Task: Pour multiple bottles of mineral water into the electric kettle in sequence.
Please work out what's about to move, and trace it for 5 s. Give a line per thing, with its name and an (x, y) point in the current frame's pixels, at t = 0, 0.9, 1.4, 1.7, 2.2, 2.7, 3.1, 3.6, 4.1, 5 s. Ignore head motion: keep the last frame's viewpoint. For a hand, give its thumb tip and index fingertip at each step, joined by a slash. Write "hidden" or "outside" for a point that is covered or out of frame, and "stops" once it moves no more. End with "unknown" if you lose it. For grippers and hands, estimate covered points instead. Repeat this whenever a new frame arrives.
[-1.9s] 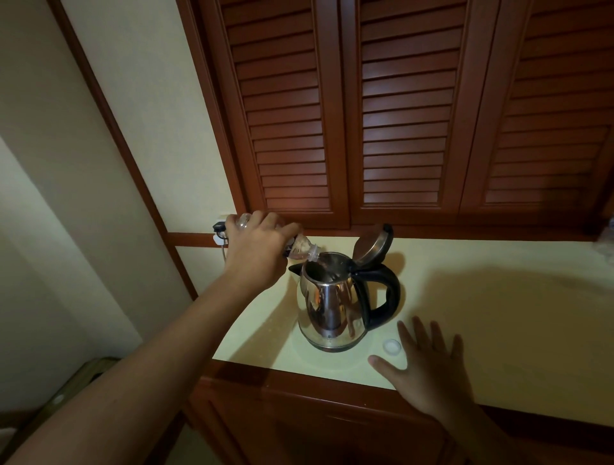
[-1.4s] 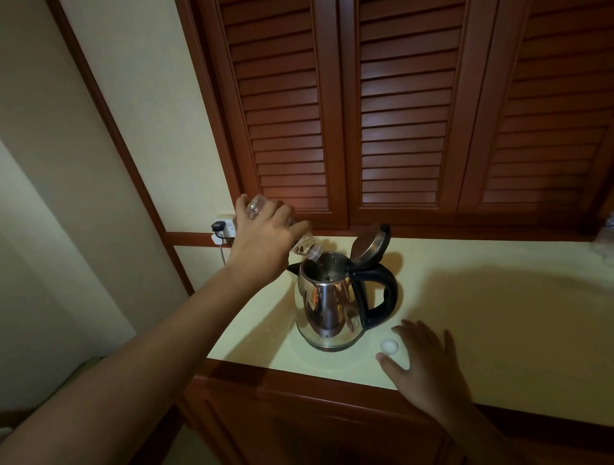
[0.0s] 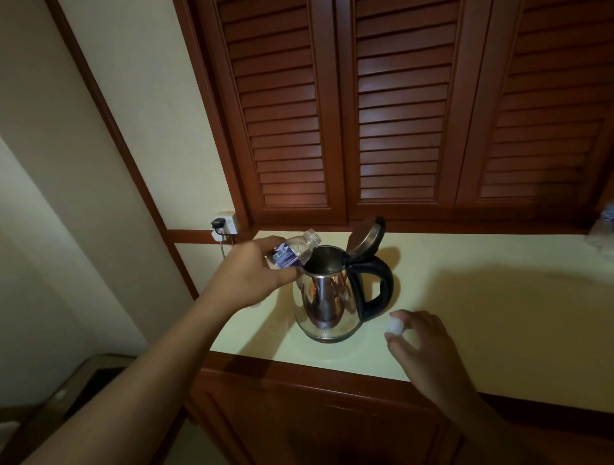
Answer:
clear plastic water bottle with blue label: (286, 255) (325, 315) (211, 301) (190, 296) (331, 306) (524, 287) outside outside outside outside
white bottle cap: (394, 326) (361, 294) hidden hidden hidden (558, 252) outside outside outside outside
left hand: (301, 268)/(295, 250) (351, 350)/(347, 298) (269, 338)/(289, 326) (251, 299)/(293, 314) (374, 336)/(370, 293) (515, 331)/(533, 294) outside outside outside (562, 280)/(569, 258)
right hand: (390, 342)/(392, 333) (366, 315)/(356, 285) unknown

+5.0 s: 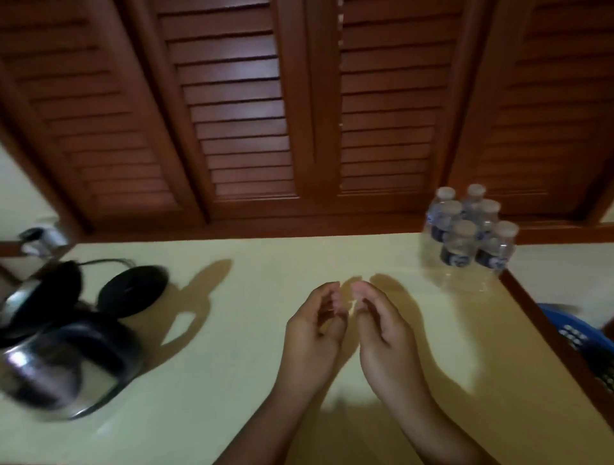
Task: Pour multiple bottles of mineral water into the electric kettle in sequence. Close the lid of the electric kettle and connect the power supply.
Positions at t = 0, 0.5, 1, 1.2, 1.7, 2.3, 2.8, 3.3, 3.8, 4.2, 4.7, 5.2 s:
steel electric kettle with black handle and lid: (58, 364) (58, 364) (58, 364) (59, 363) (64, 361) (69, 359) (86, 354) (86, 354) (108, 344) (105, 325) (121, 261) (140, 268)
left hand: (339, 312)/(345, 287) (90, 363)/(89, 327) outside outside outside outside outside/(5, 303) outside (45, 425)/(17, 338) (58, 384)/(6, 310) (73, 289)/(46, 231) (92, 295)/(82, 244)
right hand: (361, 306)/(353, 283) (133, 345)/(128, 319) (32, 343)/(46, 312) outside/(25, 296) outside/(1, 282) outside outside/(32, 298) (64, 327)/(80, 312) (128, 308)/(99, 351) (138, 274)/(105, 309) (147, 226)/(128, 240) (157, 232)/(140, 242)

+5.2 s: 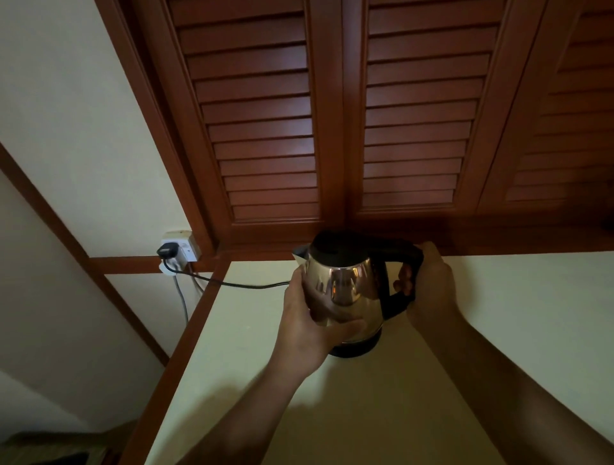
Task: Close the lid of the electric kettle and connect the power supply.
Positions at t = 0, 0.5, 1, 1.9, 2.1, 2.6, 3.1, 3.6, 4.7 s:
left hand: (367, 332)/(331, 268) (362, 324)/(329, 265) (339, 330)/(314, 271) (320, 342)/(309, 279) (320, 335)/(312, 272) (340, 344)/(318, 279) (335, 339)/(324, 285) (342, 341)/(321, 285) (345, 353)/(322, 319)
right hand: (413, 253)/(407, 266) (421, 253)/(417, 264) (433, 273)/(419, 272) (373, 339)/(386, 304) (357, 334)/(365, 307) (386, 328)/(380, 322) (381, 333)/(389, 309) (387, 321)/(390, 302) (410, 236)/(397, 253)

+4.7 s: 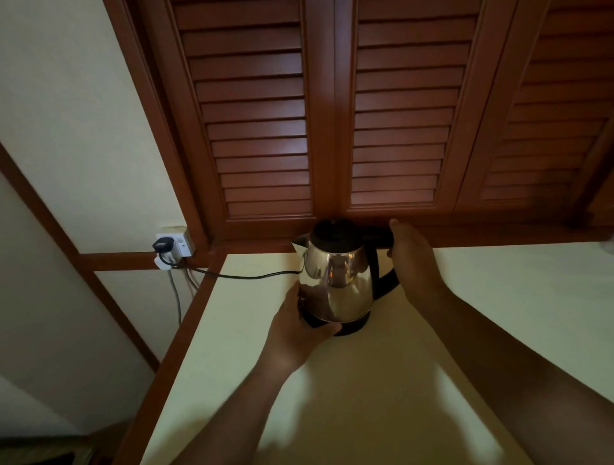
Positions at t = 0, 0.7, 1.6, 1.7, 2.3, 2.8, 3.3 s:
left hand: (339, 330)/(318, 299) (294, 342)/(312, 295) (301, 334)/(313, 294) (301, 335)/(311, 293) (309, 346)/(302, 302) (318, 346)/(306, 299) (326, 374)/(317, 336)
right hand: (396, 222)/(385, 236) (395, 222)/(385, 229) (390, 260)/(402, 235) (388, 299)/(402, 267) (362, 348)/(364, 301) (367, 350)/(367, 306) (353, 379)/(357, 350)

